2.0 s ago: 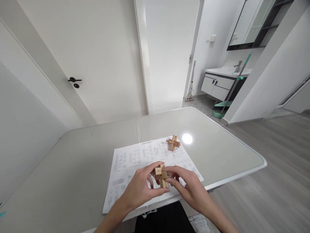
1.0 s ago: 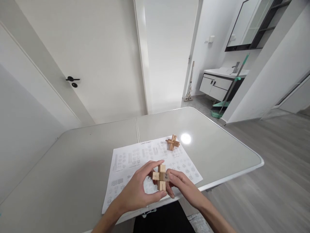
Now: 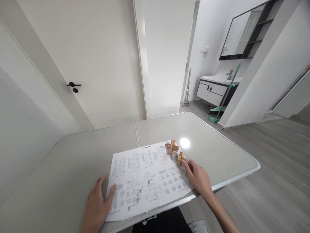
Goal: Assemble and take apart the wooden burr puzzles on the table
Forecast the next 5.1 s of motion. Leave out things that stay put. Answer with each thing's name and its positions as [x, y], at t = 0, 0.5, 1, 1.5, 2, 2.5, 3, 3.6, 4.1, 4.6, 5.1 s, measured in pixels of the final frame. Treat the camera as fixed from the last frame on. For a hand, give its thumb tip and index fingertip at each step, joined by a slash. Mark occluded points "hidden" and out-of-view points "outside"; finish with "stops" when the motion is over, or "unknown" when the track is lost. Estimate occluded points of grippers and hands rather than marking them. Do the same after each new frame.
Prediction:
flat notched wooden puzzle piece: [172, 147] [172, 147] [172, 147] [172, 147] [172, 147] [172, 147] [172, 147] [175, 148] [151, 163] [141, 177] [143, 177]
flat slotted wooden puzzle piece: hidden hidden hidden hidden hidden hidden hidden hidden [153, 169] [143, 185] [144, 183]
flat notched wooden puzzle piece: hidden hidden hidden hidden hidden hidden hidden hidden [155, 165] [145, 179] [145, 179]
left hand: [113, 186]/[104, 177] [110, 186]/[108, 179] [109, 187]/[108, 181] [110, 186]/[105, 182] [112, 188]/[111, 178] [116, 184]/[115, 174] [116, 183]/[114, 174] [113, 184]/[110, 177] [133, 184]/[132, 169] [147, 198]/[145, 165] [150, 196]/[144, 165]
right hand: [184, 162]/[188, 172] [185, 167]/[189, 178] [184, 168]/[188, 178] [184, 168]/[189, 178] [185, 169]/[190, 178] [188, 169]/[192, 179] [188, 169]/[192, 179] [178, 147]/[183, 152] [162, 164]/[162, 169] [151, 180]/[150, 183] [152, 178]/[150, 181]

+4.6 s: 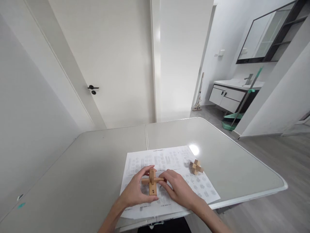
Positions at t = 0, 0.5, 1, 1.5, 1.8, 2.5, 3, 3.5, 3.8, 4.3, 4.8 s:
flat notched wooden puzzle piece: [152, 177] [154, 177] [157, 177] [161, 175] [164, 171] [147, 167] [132, 159] [134, 156] [136, 158] stops
flat slotted wooden puzzle piece: [153, 185] [153, 183] [154, 183] [160, 178] [163, 175] [165, 166] [163, 172] [163, 171] [161, 174] [162, 177] [149, 172]
flat notched wooden puzzle piece: [155, 180] [155, 180] [155, 180] [163, 175] [166, 172] [167, 167] [166, 171] [165, 171] [164, 175] [166, 175] [177, 175]
left hand: [156, 198]/[155, 166] [158, 197]/[154, 166] [159, 196]/[156, 168] [164, 191]/[161, 166] [167, 183]/[165, 165] [148, 166]/[146, 159] [137, 156]/[136, 156] [141, 160]/[141, 155] [166, 196]/[162, 161] [165, 195]/[163, 167] [152, 185]/[149, 160]
right hand: [161, 181]/[160, 184] [162, 180]/[159, 182] [164, 177]/[161, 178] [168, 168]/[167, 172] [172, 164]/[170, 169] [175, 166]/[172, 169] [173, 171]/[170, 173] [173, 169]/[170, 172] [173, 171]/[169, 173] [177, 171]/[172, 174] [188, 169]/[184, 173]

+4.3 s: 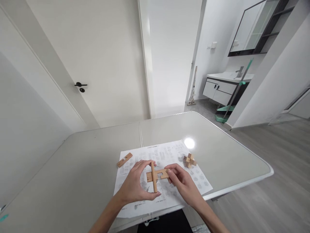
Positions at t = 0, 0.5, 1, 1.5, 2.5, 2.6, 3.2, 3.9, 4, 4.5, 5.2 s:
light wooden block burr puzzle: [190, 161] [190, 161] [190, 161] [190, 161] [190, 161] [190, 161] [190, 161] [188, 160] [183, 162] [161, 163] [160, 175]
flat slotted wooden puzzle piece: [154, 177] [141, 172] [137, 172] [130, 172] [130, 170] [131, 170] [127, 160] [124, 161] stops
flat notched wooden puzzle piece: [158, 175] [169, 173] [161, 180] [147, 182] [134, 175] [134, 174] [128, 164] stops
left hand: [158, 194]/[156, 166] [146, 184]/[142, 159] [139, 186]/[141, 163] [122, 180]/[133, 159] [132, 175]/[132, 161] [134, 176]/[133, 161] [125, 166]/[125, 157] [149, 174]/[153, 169] [156, 173]/[158, 166] [165, 167]/[166, 156] [163, 187]/[162, 164]
right hand: [169, 169]/[165, 171] [181, 166]/[177, 169] [171, 172]/[167, 177] [155, 172]/[154, 176] [137, 177]/[139, 170] [140, 177]/[140, 169] [178, 169]/[176, 166] [190, 161]/[194, 169] [187, 160]/[190, 169] [168, 166]/[168, 176] [163, 180]/[159, 180]

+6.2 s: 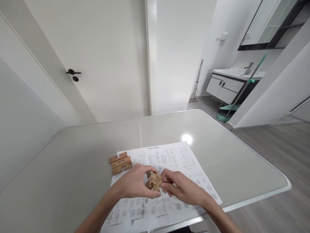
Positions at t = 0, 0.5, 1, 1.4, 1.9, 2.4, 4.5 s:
light wooden block burr puzzle: [155, 181] [149, 169] [135, 178] [132, 195] [116, 196] [122, 188] [120, 182]
left hand: [160, 196]/[159, 183] [141, 189]/[140, 171] [131, 191]/[133, 183] [128, 194]/[129, 202] [110, 200]/[109, 203] [113, 198]/[113, 195] [108, 187]/[107, 180]
right hand: [161, 184]/[167, 188] [156, 171]/[157, 178] [142, 180]/[144, 187] [136, 204]/[137, 210] [123, 216]/[129, 218] [132, 193]/[134, 193] [176, 185]/[179, 188]

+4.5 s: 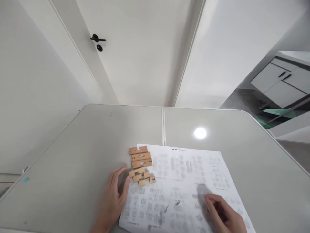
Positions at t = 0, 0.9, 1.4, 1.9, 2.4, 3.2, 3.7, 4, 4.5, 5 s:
flat notched wooden puzzle piece: [138, 150] [138, 150] [138, 150] [141, 148] [141, 147] [159, 151] [212, 177] [226, 184] [202, 184] [192, 180]
flat slotted wooden puzzle piece: [141, 157] [141, 157] [141, 157] [142, 155] [144, 153] [161, 157] [214, 187] [220, 190] [211, 195] [208, 185]
flat notched wooden puzzle piece: [142, 164] [142, 164] [142, 164] [142, 163] [142, 160] [160, 166] [209, 204] [214, 204] [216, 215] [215, 204]
left hand: [128, 178]/[127, 169] [126, 176]/[127, 170] [125, 172]/[127, 167] [141, 159]/[139, 153] [144, 151]/[144, 144] [159, 167]/[154, 160] [212, 196]/[204, 186] [225, 195]/[219, 188] [203, 180]/[194, 173] [196, 188]/[184, 171]
right hand: [205, 202]/[204, 202] [214, 205]/[207, 202] [213, 204]/[207, 204] [212, 202]/[206, 203] [211, 202]/[205, 202] [213, 204]/[205, 203] [237, 204]/[213, 178] [229, 191]/[213, 179] [220, 192]/[207, 186] [209, 178]/[206, 178]

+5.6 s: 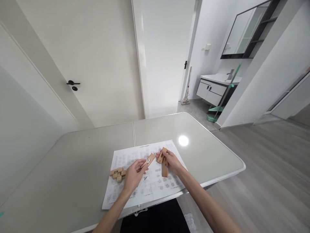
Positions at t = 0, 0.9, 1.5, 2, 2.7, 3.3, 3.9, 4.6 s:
flat slotted wooden puzzle piece: [162, 155] [164, 156] [167, 154] [158, 161] [157, 168] [152, 172] stops
flat notched wooden puzzle piece: [165, 168] [165, 170] [167, 170] [153, 172] [153, 173] [152, 170] [152, 168] [154, 168]
left hand: [148, 164]/[147, 161] [162, 171]/[159, 170] [165, 170]/[164, 177] [150, 175]/[151, 183] [150, 173]/[151, 182] [150, 171]/[150, 180] [152, 173]/[155, 181] [153, 173]/[158, 180]
right hand: [161, 149]/[161, 153] [166, 151]/[163, 151] [171, 150]/[167, 151] [163, 166]/[163, 170] [161, 176]/[161, 179] [160, 179]/[155, 178] [159, 180]/[153, 177] [162, 180]/[155, 172]

